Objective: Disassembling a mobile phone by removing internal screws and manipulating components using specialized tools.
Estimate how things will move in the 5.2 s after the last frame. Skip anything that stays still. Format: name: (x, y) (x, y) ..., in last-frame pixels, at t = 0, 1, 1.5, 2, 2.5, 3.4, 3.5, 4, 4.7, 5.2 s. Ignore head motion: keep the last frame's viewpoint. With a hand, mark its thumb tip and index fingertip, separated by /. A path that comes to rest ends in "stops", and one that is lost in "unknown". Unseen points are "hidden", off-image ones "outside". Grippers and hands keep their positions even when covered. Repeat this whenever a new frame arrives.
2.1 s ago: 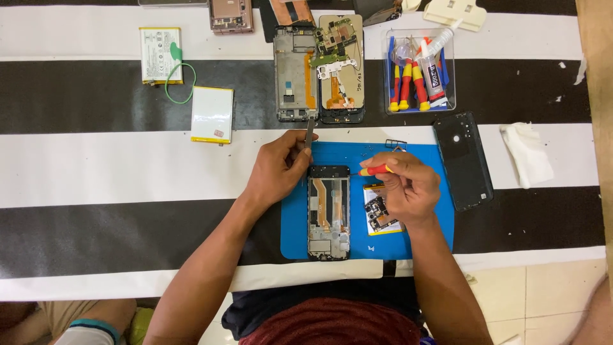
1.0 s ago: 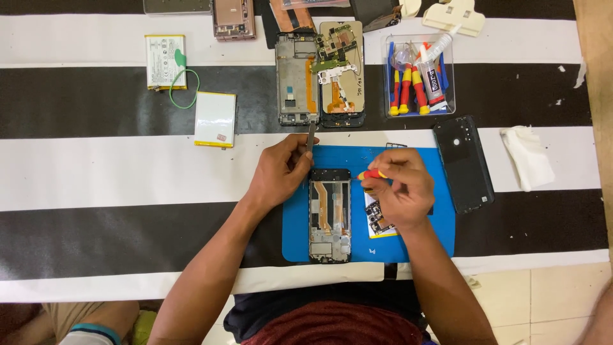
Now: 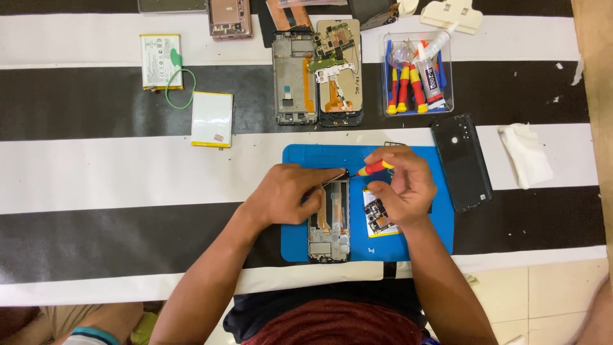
red and yellow screwdriver: (373, 169) (371, 170) (375, 164) (394, 153) (371, 178) (369, 207) stops
metal tweezers: (326, 183) (328, 184) (329, 184) (317, 171) (317, 159) (377, 141) (375, 144) (370, 141) (369, 141) (374, 139)
left hand: (321, 190)/(337, 174) (323, 190)/(334, 180) (325, 191)/(334, 179) (311, 179)/(327, 165) (317, 159)/(318, 151) (330, 167)/(331, 164) (330, 168)/(330, 165) (330, 167)/(328, 168) stops
right hand: (367, 180)/(383, 159) (366, 177)/(382, 160) (374, 164)/(390, 148) (395, 145)/(420, 122) (365, 178)/(364, 162) (369, 157)/(369, 150) (364, 158)/(364, 151) (360, 158)/(360, 154) (357, 156)/(360, 155) (361, 154)/(363, 152)

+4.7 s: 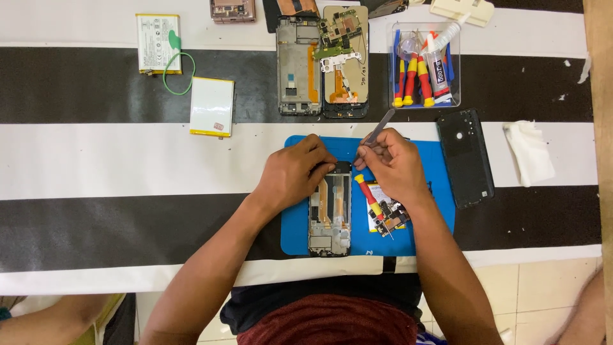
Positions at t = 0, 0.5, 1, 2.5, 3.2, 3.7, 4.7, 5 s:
metal tweezers: (374, 135) (379, 133) (397, 127) (387, 131) (395, 131) (391, 132) (411, 107) (402, 65)
left hand: (333, 160)/(331, 161) (333, 160)/(331, 163) (333, 161)/(331, 162) (333, 160)/(335, 159) (283, 51)/(280, 53) (273, 48)/(269, 46) (277, 78)/(275, 75) (279, 78)/(275, 77)
right hand: (361, 150)/(364, 149) (365, 147)/(368, 146) (384, 135)/(386, 134) (376, 144)/(377, 134) (380, 144)/(384, 134) (376, 144)/(380, 135) (388, 121)/(396, 105) (385, 79)/(397, 64)

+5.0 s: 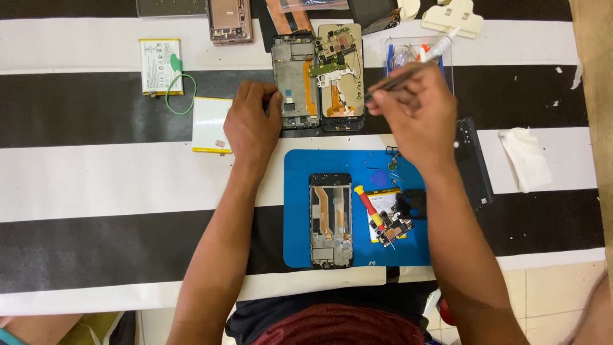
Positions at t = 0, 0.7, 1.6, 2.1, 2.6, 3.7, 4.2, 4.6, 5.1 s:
metal tweezers: (395, 80) (308, 83) (317, 84) (369, 107) (390, 152) (391, 150) (391, 147) stops
left hand: (277, 95)/(274, 94) (277, 95)/(274, 95) (276, 95)/(275, 92) (277, 94)/(275, 92) (276, 94)/(274, 91) (300, 100)/(299, 96) (353, 150)/(353, 144) (353, 150)/(352, 148) (352, 149)/(349, 150)
right hand: (378, 94)/(390, 80) (294, 97)/(307, 82) (305, 89)/(314, 82) (350, 122)/(355, 115) (377, 153)/(383, 151) (376, 156)/(385, 147) (378, 155)/(390, 144) stops

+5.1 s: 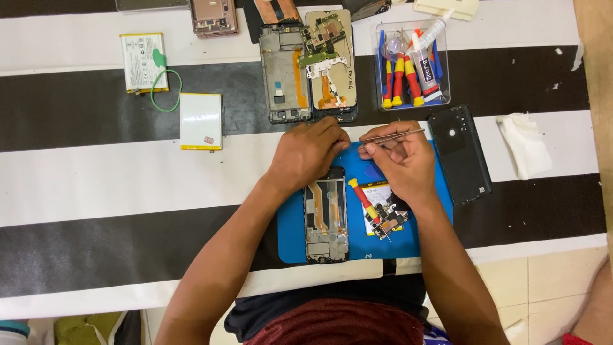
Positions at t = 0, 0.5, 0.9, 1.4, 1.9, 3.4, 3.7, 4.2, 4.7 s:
metal tweezers: (388, 137) (395, 134) (397, 133) (397, 133) (337, 95) (317, 74) (390, 141) (384, 158) (400, 151)
left hand: (345, 141)/(342, 142) (342, 135)/(338, 136) (345, 138)/(342, 138) (344, 142)/(346, 141) (259, 92)/(257, 81) (262, 92)/(262, 83) stops
right hand: (371, 147)/(385, 134) (380, 142)/(393, 131) (382, 142)/(396, 129) (382, 142)/(396, 129) (311, 94)/(323, 86) (304, 78)/(312, 73) (371, 142)/(381, 139) (367, 156)/(377, 153) (380, 152)/(394, 148)

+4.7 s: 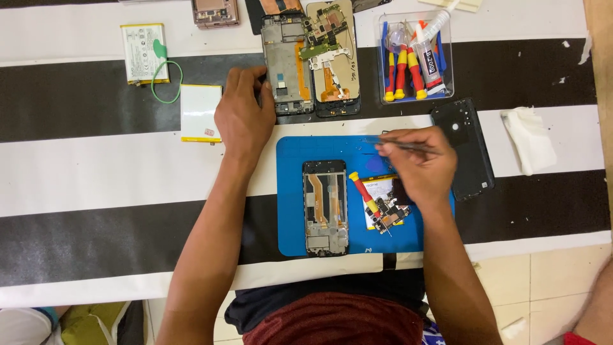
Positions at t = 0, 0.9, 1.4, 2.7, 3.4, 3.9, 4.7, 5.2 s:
metal tweezers: (401, 145) (436, 130) (426, 134) (375, 148) stops
left hand: (265, 84)/(263, 72) (265, 85)/(263, 71) (264, 84)/(265, 71) (323, 168)/(325, 159) stops
right hand: (382, 145)/(396, 141) (420, 127)/(432, 124) (406, 134)/(421, 129) (363, 159)/(369, 146) stops

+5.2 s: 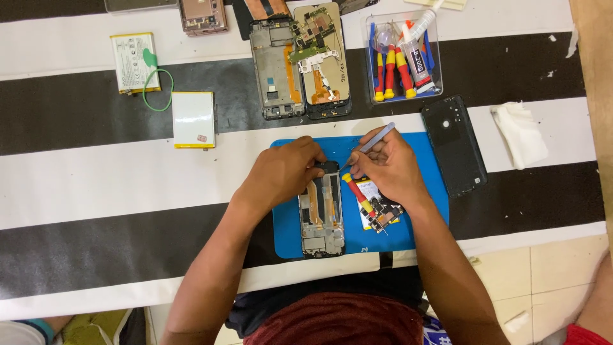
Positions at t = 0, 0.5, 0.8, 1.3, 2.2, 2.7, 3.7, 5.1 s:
red and yellow screwdriver: (363, 200) (363, 200) (363, 200) (363, 200) (363, 200) (363, 200) (361, 169) (347, 152)
metal tweezers: (369, 146) (375, 144) (386, 138) (391, 136) (358, 154) (357, 151) (279, 131) (286, 132)
left hand: (318, 170)/(320, 160) (318, 170)/(320, 160) (328, 151)/(333, 142) (347, 147)/(347, 144) (306, 166)/(309, 158) (340, 165)/(345, 151) (290, 149)/(293, 132) (301, 148)/(302, 132)
right hand: (358, 158)/(364, 143) (364, 153)/(372, 139) (374, 145)/(383, 134) (379, 142)/(390, 132) (352, 161)/(359, 150) (344, 161)/(354, 146) (357, 176)/(363, 144) (335, 156)/(362, 130)

